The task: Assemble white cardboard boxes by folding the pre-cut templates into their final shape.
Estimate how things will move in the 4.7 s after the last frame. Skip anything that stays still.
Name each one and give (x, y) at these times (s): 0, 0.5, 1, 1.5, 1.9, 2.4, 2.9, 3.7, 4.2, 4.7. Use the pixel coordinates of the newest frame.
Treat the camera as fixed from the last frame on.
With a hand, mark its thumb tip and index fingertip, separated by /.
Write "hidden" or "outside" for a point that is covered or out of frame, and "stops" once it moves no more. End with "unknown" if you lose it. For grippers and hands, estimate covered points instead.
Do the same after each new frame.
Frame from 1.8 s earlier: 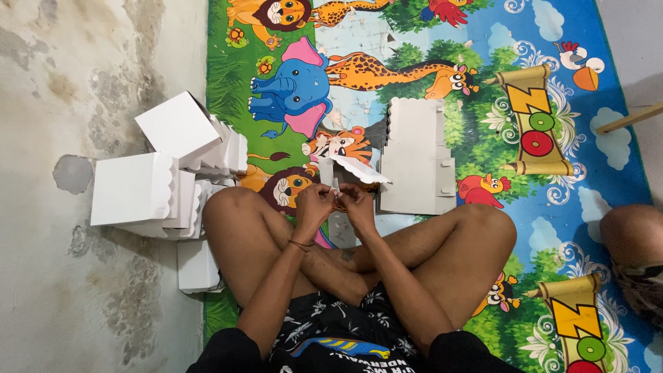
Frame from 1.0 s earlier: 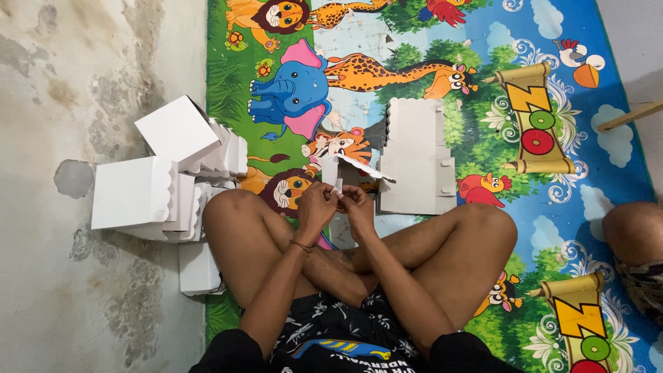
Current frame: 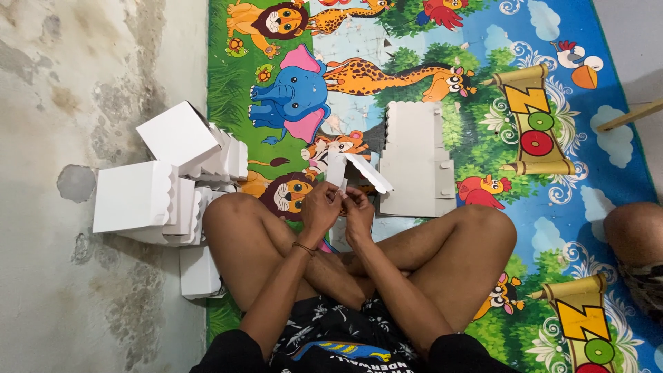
white scalloped cardboard box: (354, 174) (352, 179) (353, 181) (350, 179) (358, 182) (360, 180) (358, 194) (360, 198) (356, 195) (340, 190)
left hand: (339, 193)/(337, 192) (337, 194)/(334, 195) (335, 197)/(332, 198) (334, 200)/(330, 201) (336, 197)/(335, 197) (340, 198)/(336, 196) (333, 203)/(333, 200) (334, 204)/(334, 201) (332, 208)/(329, 204) (320, 197)/(312, 194)
right hand: (343, 194)/(347, 188) (341, 194)/(343, 188) (338, 197)/(342, 188) (336, 199)/(338, 193) (341, 197)/(343, 191) (345, 197)/(344, 190) (343, 199)/(345, 196) (342, 204)/(346, 197) (342, 205)/(343, 200) (356, 195)/(354, 189)

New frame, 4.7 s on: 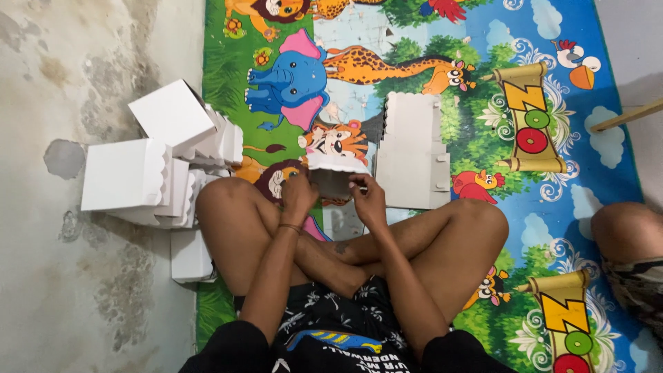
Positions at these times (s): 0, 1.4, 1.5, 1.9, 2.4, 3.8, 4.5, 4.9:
left hand: (315, 185)/(308, 181) (321, 164)/(314, 152) (339, 173)/(334, 165) (341, 167)/(337, 165) (336, 173)/(337, 172) (337, 183)/(334, 185) (336, 183)/(336, 185) (341, 184)/(341, 186)
right hand: (353, 184)/(350, 178) (359, 161)/(360, 160) (361, 162)/(360, 161) (343, 177)/(346, 177) (343, 183)/(343, 185) stops

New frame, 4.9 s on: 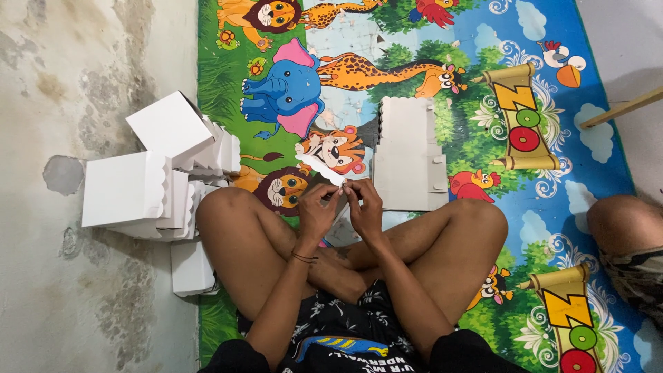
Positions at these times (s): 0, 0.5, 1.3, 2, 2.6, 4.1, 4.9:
left hand: (342, 189)/(342, 191) (340, 191)/(339, 192) (340, 190)/(339, 191) (339, 190)/(340, 189) (340, 190)/(338, 189) (342, 189)/(341, 190) (353, 179)/(350, 181)
right hand: (348, 186)/(344, 186) (347, 187)/(342, 189) (344, 189)/(341, 187) (346, 187)/(343, 186) (346, 190)/(342, 188) (348, 188)/(346, 187) (362, 183)/(361, 183)

